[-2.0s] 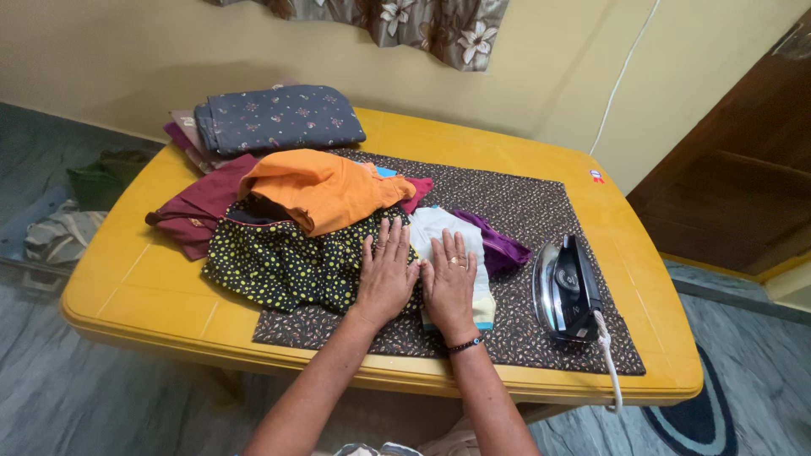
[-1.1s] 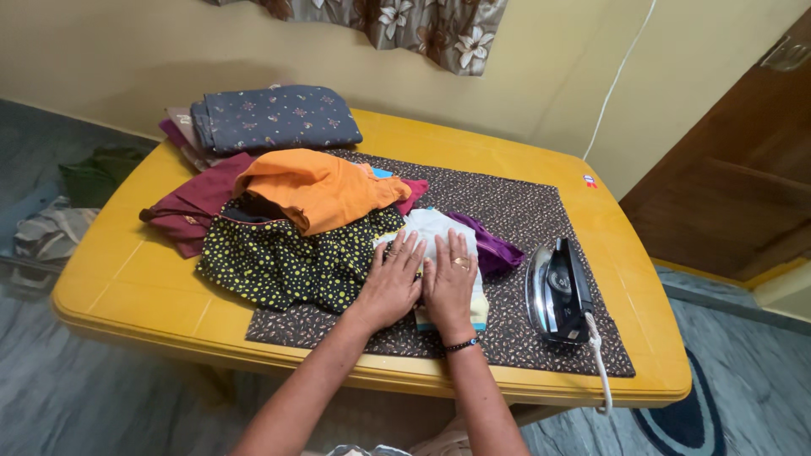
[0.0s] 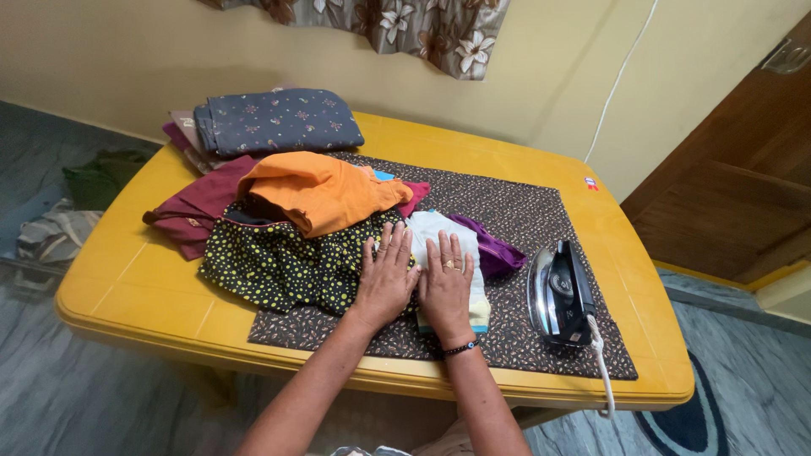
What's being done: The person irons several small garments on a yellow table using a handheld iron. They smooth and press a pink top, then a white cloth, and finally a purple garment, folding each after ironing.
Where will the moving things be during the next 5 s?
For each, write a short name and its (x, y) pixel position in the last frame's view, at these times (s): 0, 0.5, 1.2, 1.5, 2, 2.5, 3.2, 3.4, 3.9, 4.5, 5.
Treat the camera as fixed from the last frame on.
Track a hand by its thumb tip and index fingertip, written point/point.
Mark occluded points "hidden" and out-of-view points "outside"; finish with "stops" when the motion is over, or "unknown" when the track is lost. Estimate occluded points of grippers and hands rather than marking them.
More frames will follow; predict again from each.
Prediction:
pink top: (414, 195) (414, 195) (414, 195) (414, 195) (414, 195) (414, 195) (418, 258) (396, 276) (402, 317) (393, 322) (392, 320)
pile of assorted colorful clothes: (340, 234) (340, 234) (343, 234) (329, 230) (274, 195) (259, 203) stops
left hand: (419, 270)/(407, 231) (419, 271)/(407, 231) (430, 301)/(432, 255) (378, 220)/(388, 211) (242, 207)/(256, 190) (344, 234)/(346, 219) (414, 175)/(420, 176) (429, 221)/(433, 220) (361, 219)/(345, 205) (346, 292)/(342, 284) (358, 348)/(347, 317)
right hand: (423, 270)/(430, 240) (422, 270)/(429, 239) (451, 265)/(463, 241) (477, 259)/(487, 241) (470, 260)/(472, 245) (463, 262)/(460, 249) (490, 262)/(485, 253) (520, 292)/(510, 280) (517, 312)/(506, 299) (378, 278)/(378, 263) (409, 316)/(408, 298)

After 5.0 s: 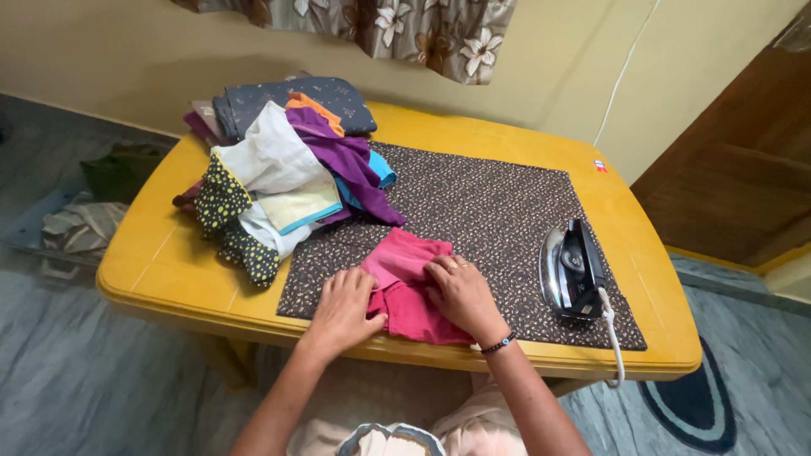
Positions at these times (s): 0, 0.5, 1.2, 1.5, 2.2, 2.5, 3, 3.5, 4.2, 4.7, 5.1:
black and chrome iron: (572, 271) (572, 271) (572, 271) (572, 271) (572, 271) (575, 264) (451, 265) (439, 239) (456, 241) (475, 218) (482, 218)
pink top: (413, 289) (427, 281) (459, 234) (492, 136) (459, 260) stops
left hand: (383, 315)/(371, 287) (376, 242)/(379, 233) (444, 163)/(452, 143) (465, 82)/(467, 79) (465, 315)/(465, 287) (498, 369)/(496, 317) (424, 301)/(415, 296) (421, 296)/(412, 295) (447, 206)/(451, 207) (457, 218)/(446, 205) (457, 224)/(445, 204)
right hand: (429, 285)/(428, 268) (477, 220)/(472, 212) (578, 175)/(574, 166) (621, 140)/(611, 131) (588, 268)/(614, 258) (580, 258)/(578, 250) (457, 254)/(459, 220) (442, 228)/(450, 197) (460, 230)/(470, 201) (478, 206)/(493, 176) (487, 205)/(501, 175)

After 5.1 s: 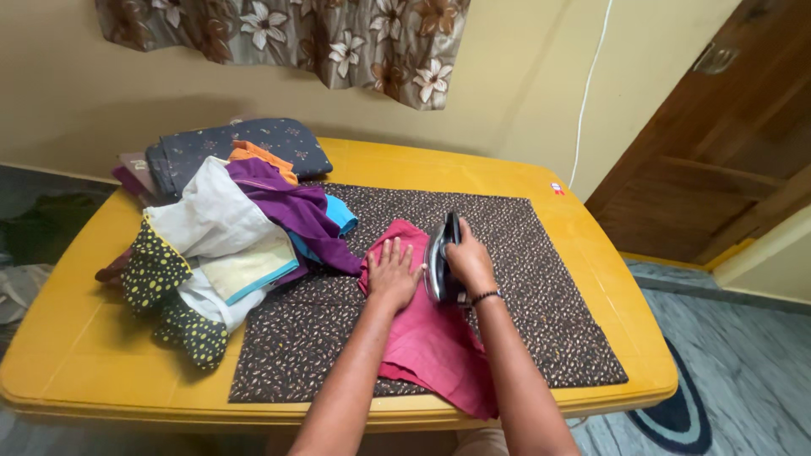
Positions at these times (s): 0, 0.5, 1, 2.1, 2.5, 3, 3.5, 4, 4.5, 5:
black and chrome iron: (447, 260) (454, 256) (459, 318) (482, 378) (529, 418) (593, 281) (564, 288) (556, 280) (559, 289) (566, 309)
left hand: (423, 266)/(409, 244) (421, 266)/(408, 242) (408, 246)/(401, 232) (418, 354)/(398, 314) (407, 385)/(389, 335) (401, 381)/(391, 342) stops
right hand: (452, 247)/(463, 214) (461, 244)/(472, 214) (469, 309)/(469, 264) (488, 361)/(487, 310) (535, 406)/(531, 348) (579, 308)/(595, 297) (551, 318)/(561, 305) (552, 302)/(560, 295) (556, 323)/(567, 317) (556, 345)/(565, 336)

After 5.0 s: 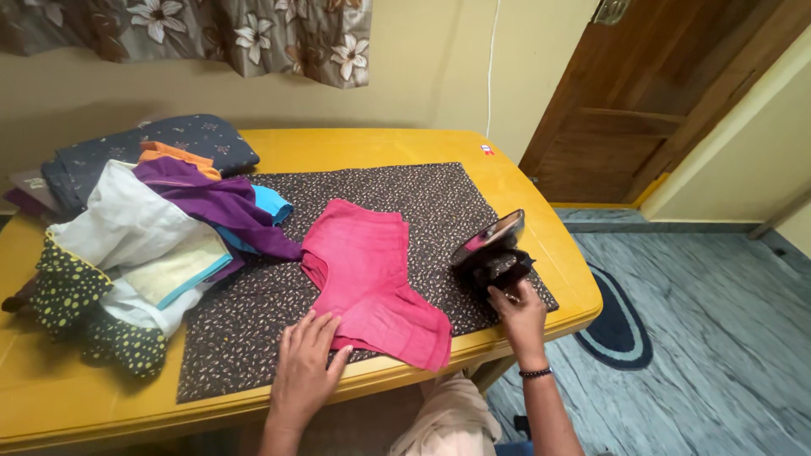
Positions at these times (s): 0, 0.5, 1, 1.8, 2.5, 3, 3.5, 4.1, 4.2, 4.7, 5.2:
black and chrome iron: (492, 256) (496, 263) (493, 266) (493, 266) (493, 266) (493, 266) (493, 266) (493, 266) (493, 266) (391, 297) (356, 306)
pink top: (367, 280) (367, 280) (367, 280) (366, 285) (362, 280) (356, 290) (355, 280) (339, 285) stops
left hand: (348, 350)/(334, 319) (341, 352)/(333, 318) (324, 341)/(322, 329) (329, 349)/(324, 336) (334, 348)/(327, 328) (348, 372)/(340, 356) (359, 353)/(348, 333) (368, 362)/(356, 338) (367, 361)/(356, 339) (357, 367)/(348, 348) (355, 365)/(346, 345)
right hand: (494, 293)/(501, 283) (490, 292)/(503, 281) (415, 391)/(421, 356) (437, 367)/(431, 351) (447, 337)/(438, 323) (415, 252)/(409, 239) (339, 291)/(332, 264) (505, 293)/(522, 291) (497, 289)/(515, 276) (406, 281)/(407, 270) (366, 291)/(354, 259)

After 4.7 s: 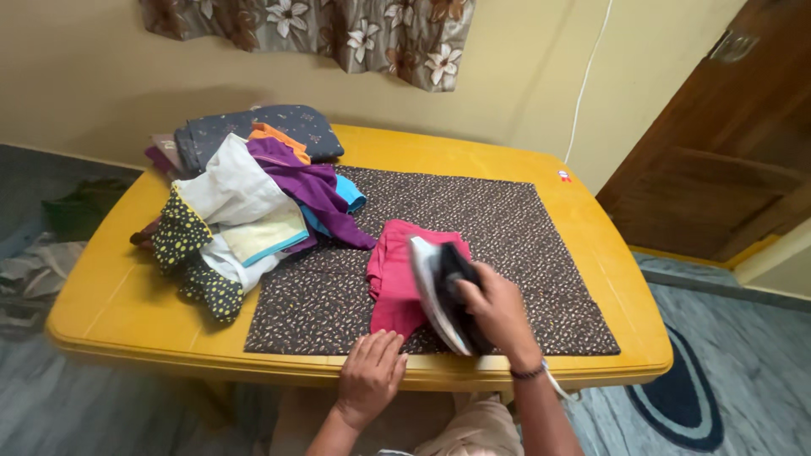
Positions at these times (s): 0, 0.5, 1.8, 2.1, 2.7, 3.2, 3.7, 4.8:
black and chrome iron: (450, 295) (413, 298) (428, 265) (437, 262) (448, 263) (452, 267) (461, 267) (400, 267)
left hand: (402, 356)/(398, 336) (399, 354)/(395, 333) (422, 241)/(423, 228) (419, 252)/(408, 234) (417, 251)/(405, 230) (415, 251)/(403, 228) (408, 245)/(393, 224) (356, 209)/(368, 206)
right hand: (464, 284)/(465, 275) (423, 287)/(416, 255) (435, 244)/(436, 219) (442, 240)/(445, 213) (455, 243)/(458, 215) (463, 251)/(465, 224) (466, 244)/(467, 217) (409, 251)/(413, 225)

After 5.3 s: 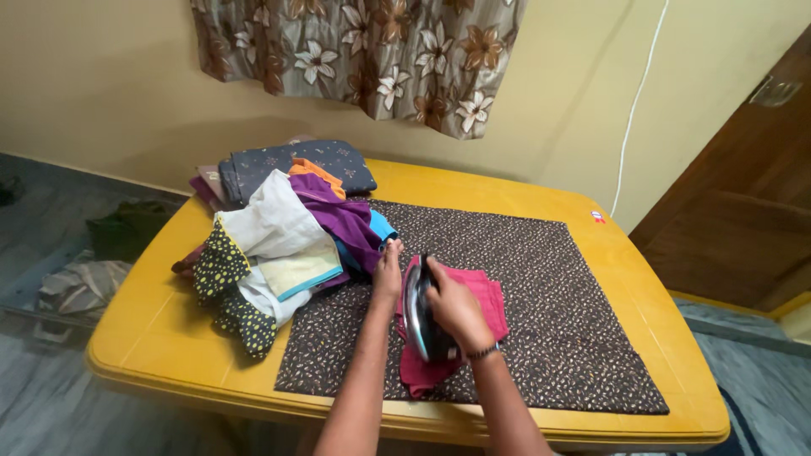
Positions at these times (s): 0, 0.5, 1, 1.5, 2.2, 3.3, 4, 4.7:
black and chrome iron: (427, 310) (434, 320) (450, 308) (484, 303) (510, 310) (428, 312) (456, 300) (481, 311)
left hand: (388, 244)/(398, 242) (410, 251)/(420, 244) (434, 267)/(429, 255) (451, 292)/(436, 267) (454, 298)/(435, 271) (440, 404)/(421, 372) (447, 265)/(444, 254) (444, 283)/(429, 260)
right hand: (432, 288)/(432, 258) (441, 299)/(441, 268) (456, 285)/(459, 256) (491, 285)/(495, 255) (513, 283)/(514, 250) (432, 284)/(435, 251) (452, 274)/(456, 250) (488, 289)/(491, 257)

